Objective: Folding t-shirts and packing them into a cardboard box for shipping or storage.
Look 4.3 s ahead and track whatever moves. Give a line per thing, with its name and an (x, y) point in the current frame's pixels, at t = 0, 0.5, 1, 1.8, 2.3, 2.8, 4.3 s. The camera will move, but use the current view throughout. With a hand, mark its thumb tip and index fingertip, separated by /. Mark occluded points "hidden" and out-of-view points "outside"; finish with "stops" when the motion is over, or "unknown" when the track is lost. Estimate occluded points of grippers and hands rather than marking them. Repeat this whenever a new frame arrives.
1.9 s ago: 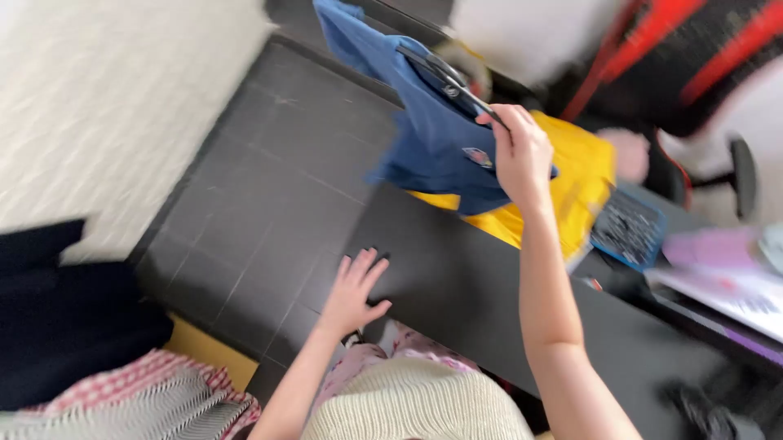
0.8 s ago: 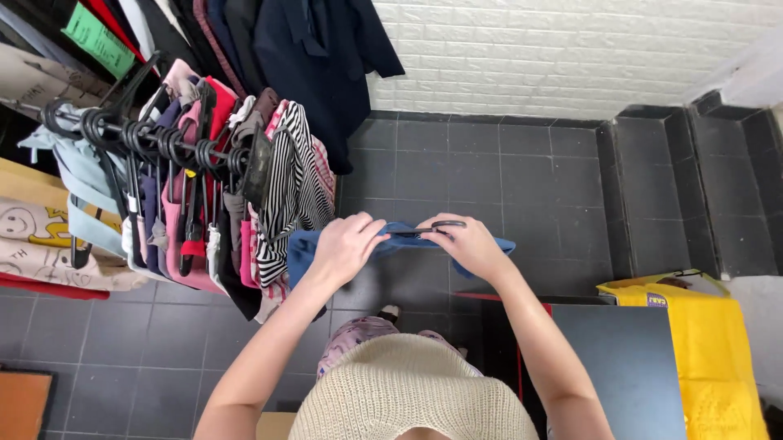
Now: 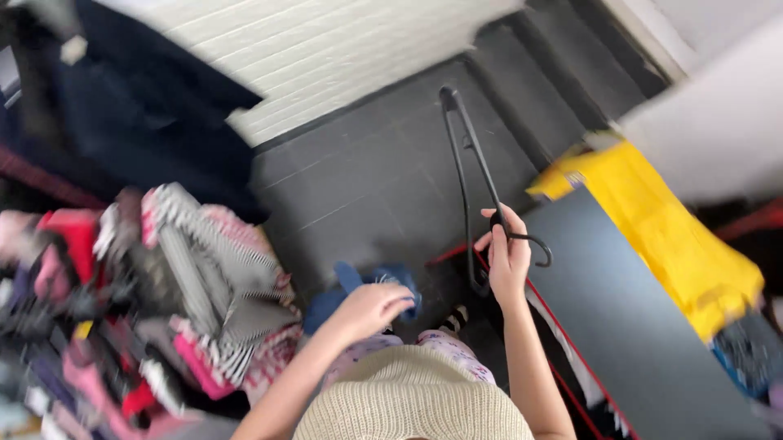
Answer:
blue printed t-shirt: (365, 291) (495, 320) (608, 416) outside outside outside outside
black plastic hanger: (482, 198) (673, 378) outside outside outside hidden hidden
left hand: (410, 302)/(415, 299) (507, 354)/(501, 363) (585, 436)/outside outside outside outside outside
right hand: (500, 226)/(496, 209) (646, 396)/(661, 373) outside outside outside outside outside

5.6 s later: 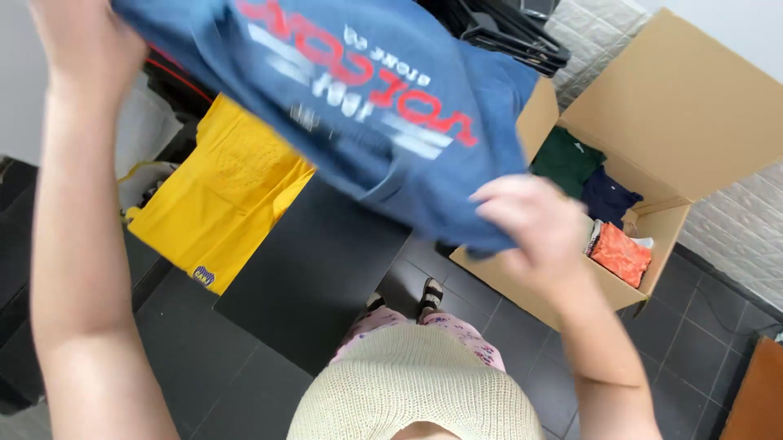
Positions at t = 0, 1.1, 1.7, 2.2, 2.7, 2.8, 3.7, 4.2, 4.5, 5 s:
blue printed t-shirt: (367, 104) (363, 186) (360, 180) (364, 174) (360, 179) (363, 177) (357, 180) (354, 184) (356, 186) (372, 200)
left hand: (133, 44)/(136, 34) (262, 251)/(245, 254) (266, 246)/(262, 265) (259, 246)/(235, 255) (257, 261)/(256, 267) (261, 249)/(253, 260) (286, 265)/(265, 258) (325, 329)/(322, 332) (319, 337)/(322, 344) (340, 347)/(346, 349)
right hand: (510, 220)/(483, 212) (408, 79)/(421, 69) (405, 66)/(404, 59) (392, 82)/(387, 55) (393, 92)/(388, 65) (393, 93)/(389, 66) (406, 111)/(397, 86) (471, 113)/(476, 99) (480, 123)/(488, 119) (496, 134)/(492, 125)

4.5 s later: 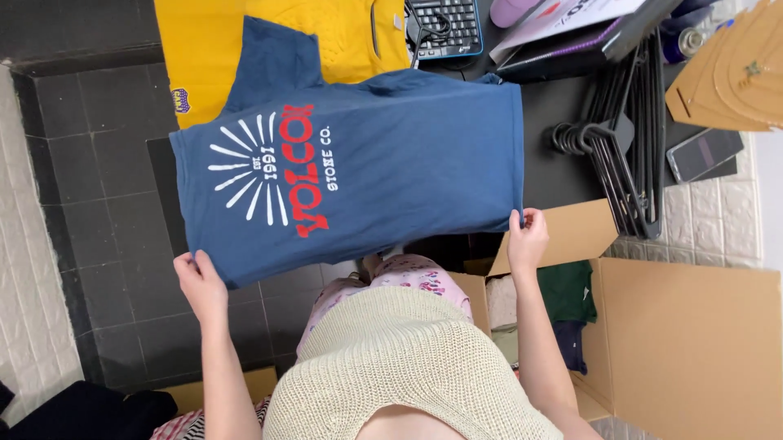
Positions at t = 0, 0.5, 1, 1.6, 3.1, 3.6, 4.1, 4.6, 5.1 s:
blue printed t-shirt: (355, 161) (356, 187) (353, 201) (355, 227) (351, 158) (320, 171) (307, 172) (325, 161) (333, 160)
left hand: (200, 253)/(199, 260) (211, 277)/(216, 280) (262, 311)/(256, 302) (282, 376)/(283, 355) (217, 236)/(204, 244) (207, 259)/(197, 265) (198, 260)/(195, 271) (200, 265)/(195, 274) (255, 206)/(215, 180)
right hand: (514, 212)/(524, 216) (516, 235)/(523, 223) (531, 260)/(529, 256) (539, 285)/(545, 272) (466, 185)/(473, 160) (267, 144)/(257, 124) (217, 125)/(210, 121) (331, 214)/(323, 222) (429, 153)/(445, 121)

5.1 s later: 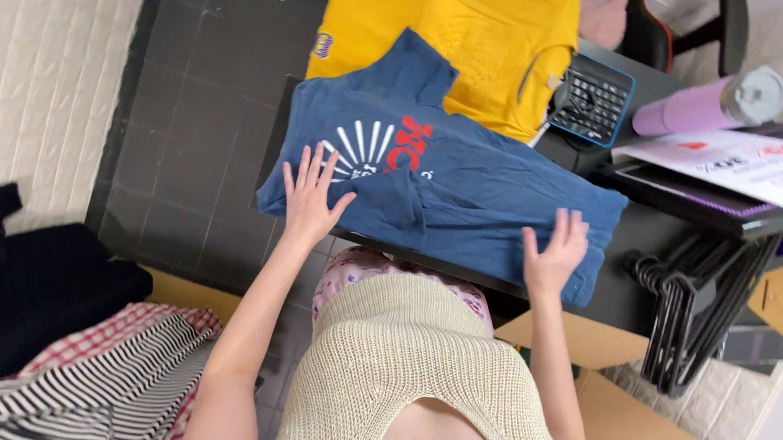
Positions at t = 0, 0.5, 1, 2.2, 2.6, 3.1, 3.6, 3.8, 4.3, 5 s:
blue printed t-shirt: (440, 189) (449, 187) (455, 189) (454, 177) (460, 170) (459, 197) (447, 207) (442, 208) (432, 208) (453, 211)
left hand: (352, 192)/(334, 152) (359, 199)/(343, 165) (453, 82)/(440, 62) (444, 76)/(431, 58) (391, 47)/(386, 37) (302, 154)/(326, 146) (299, 209)/(310, 208) (304, 231)/(310, 229) (296, 245)/(296, 237) (368, 139)/(353, 136)
right hand: (524, 227)/(556, 210) (546, 250)/(581, 234) (545, 248)/(579, 233) (541, 159)/(543, 156) (603, 176)/(604, 163) (608, 245)/(630, 243) (601, 281)/(599, 260) (585, 291)/(582, 272) (419, 252)/(413, 235) (404, 184)/(410, 170)

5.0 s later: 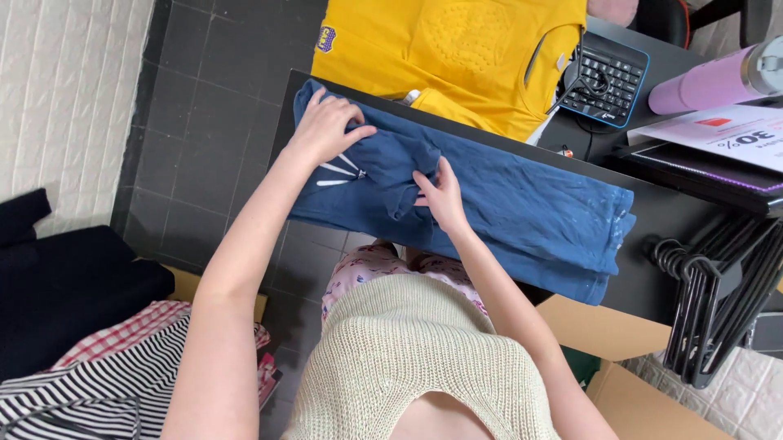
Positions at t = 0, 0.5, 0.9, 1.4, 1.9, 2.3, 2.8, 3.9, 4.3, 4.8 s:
blue printed t-shirt: (465, 196) (461, 189) (457, 188) (467, 183) (448, 178) (442, 172) (444, 179) (442, 167) (449, 187) (606, 201)
left hand: (377, 126)/(362, 124) (390, 115)/(392, 94) (428, 205)/(440, 141) (440, 203)/(454, 140) (463, 207)/(477, 154) (456, 213)/(466, 162) (458, 233)/(469, 179) (412, 151)/(394, 125) (464, 146)/(525, 137) (586, 188)/(595, 156)
right hand: (415, 171)/(420, 156) (442, 167)/(461, 147) (588, 223)/(609, 228) (604, 233)/(629, 238) (497, 186)/(509, 167) (469, 191)/(481, 177) (538, 209)/(553, 218) (469, 190)/(505, 178) (486, 207)/(507, 181) (654, 233)/(665, 204)

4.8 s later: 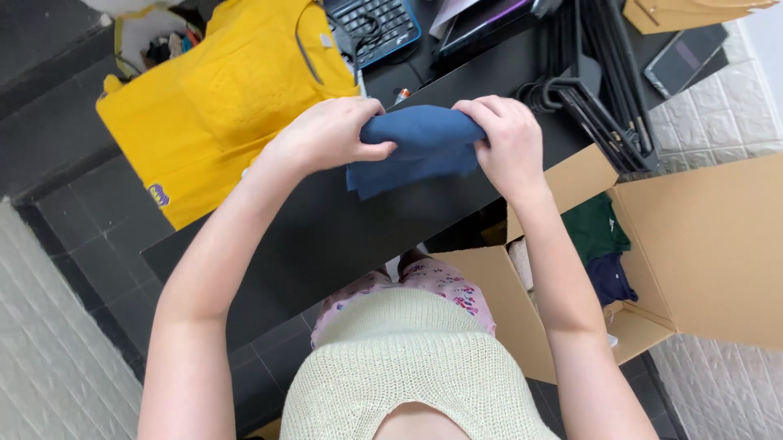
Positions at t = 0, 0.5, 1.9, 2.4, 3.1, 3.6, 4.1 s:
blue printed t-shirt: (418, 147) (452, 147) (571, 342) outside (676, 314) (682, 299) (660, 292)
left hand: (393, 155)/(379, 123) (403, 222)/(398, 208) (494, 281)/(473, 246) (565, 354)/(568, 323) (587, 285)/(597, 272) (602, 273)/(618, 270) (573, 279)/(611, 267)
right hand: (475, 132)/(454, 111) (473, 215)/(460, 200) (524, 309)/(544, 291) (601, 407)/(607, 389) (620, 331)/(632, 328) (612, 304)/(640, 304) (597, 303)/(627, 291)

